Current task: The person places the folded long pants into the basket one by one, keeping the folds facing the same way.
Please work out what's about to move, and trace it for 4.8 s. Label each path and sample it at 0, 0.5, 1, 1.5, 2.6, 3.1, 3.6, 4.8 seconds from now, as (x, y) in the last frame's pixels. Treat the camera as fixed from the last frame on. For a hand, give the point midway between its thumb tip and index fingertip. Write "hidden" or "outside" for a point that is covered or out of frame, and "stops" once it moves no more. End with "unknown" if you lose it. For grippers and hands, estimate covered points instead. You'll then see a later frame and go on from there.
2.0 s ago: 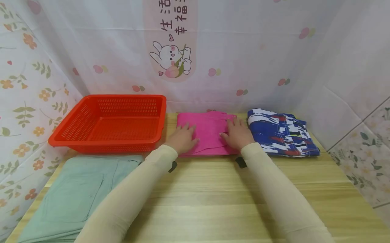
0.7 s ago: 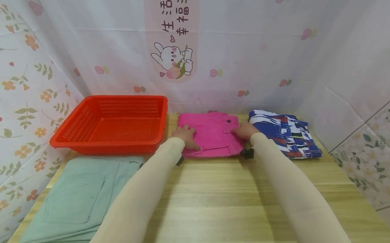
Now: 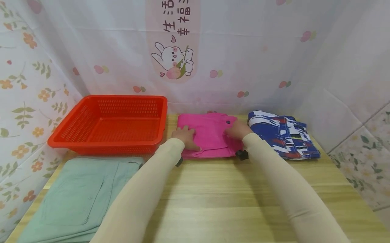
left hand: (200, 141) (200, 141) (200, 142) (201, 141) (200, 141) (201, 141) (189, 134) (183, 139)

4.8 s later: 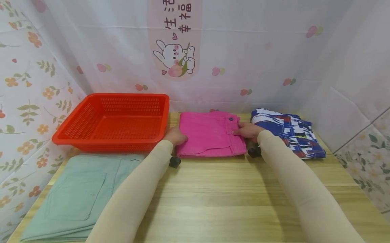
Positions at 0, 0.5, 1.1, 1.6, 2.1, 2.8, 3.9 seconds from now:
folded pink pants: (211, 134) (211, 134) (213, 134) (215, 130) (217, 126) (209, 121) (183, 116)
left hand: (185, 138) (185, 138) (186, 135) (189, 132) (189, 125) (178, 120) (152, 117)
right hand: (236, 128) (238, 128) (239, 127) (243, 124) (244, 120) (238, 115) (215, 109)

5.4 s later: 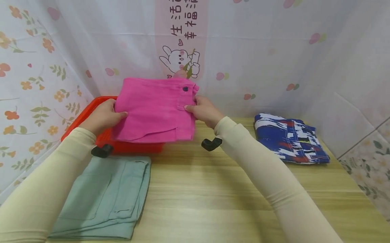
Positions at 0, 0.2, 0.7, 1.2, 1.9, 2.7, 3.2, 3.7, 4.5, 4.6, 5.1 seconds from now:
folded pink pants: (155, 110) (151, 108) (139, 106) (128, 108) (125, 111) (125, 117) (129, 125) (132, 126) stops
left hand: (126, 111) (122, 108) (109, 106) (98, 108) (95, 111) (100, 116) (102, 117) (128, 116) (166, 126) stops
right hand: (187, 105) (183, 103) (171, 101) (161, 102) (158, 108) (155, 111) (153, 118) (163, 110) (170, 116) stops

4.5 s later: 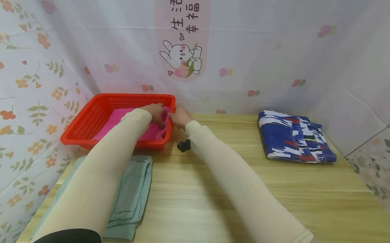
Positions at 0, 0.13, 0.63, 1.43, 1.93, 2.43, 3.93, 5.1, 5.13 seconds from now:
right hand: (171, 115) (171, 114) (171, 113) (172, 113) (172, 113) (182, 112) (278, 118) (309, 138) (310, 138)

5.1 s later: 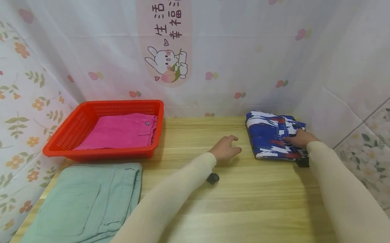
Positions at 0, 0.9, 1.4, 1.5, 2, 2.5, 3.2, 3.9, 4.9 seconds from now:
folded blue patterned pants: (278, 136) (268, 146) (266, 148) (265, 149) (265, 149) (266, 149) (266, 148) (267, 148) (270, 142)
right hand: (295, 137) (285, 142) (288, 144) (289, 145) (285, 144) (290, 143) (292, 143) (293, 139) (295, 133)

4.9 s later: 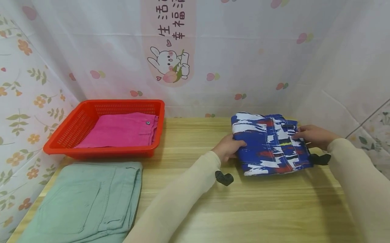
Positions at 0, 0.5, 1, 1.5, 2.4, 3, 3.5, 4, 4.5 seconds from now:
folded blue patterned pants: (269, 144) (271, 141) (274, 137) (273, 136) (265, 135) (259, 136) (253, 135) (246, 135) (237, 134)
left hand: (247, 140) (247, 136) (248, 132) (245, 130) (235, 127) (228, 128) (222, 127) (215, 126) (207, 125)
right hand: (294, 135) (297, 134) (302, 130) (303, 130) (297, 130) (291, 131) (287, 131) (280, 130) (272, 129)

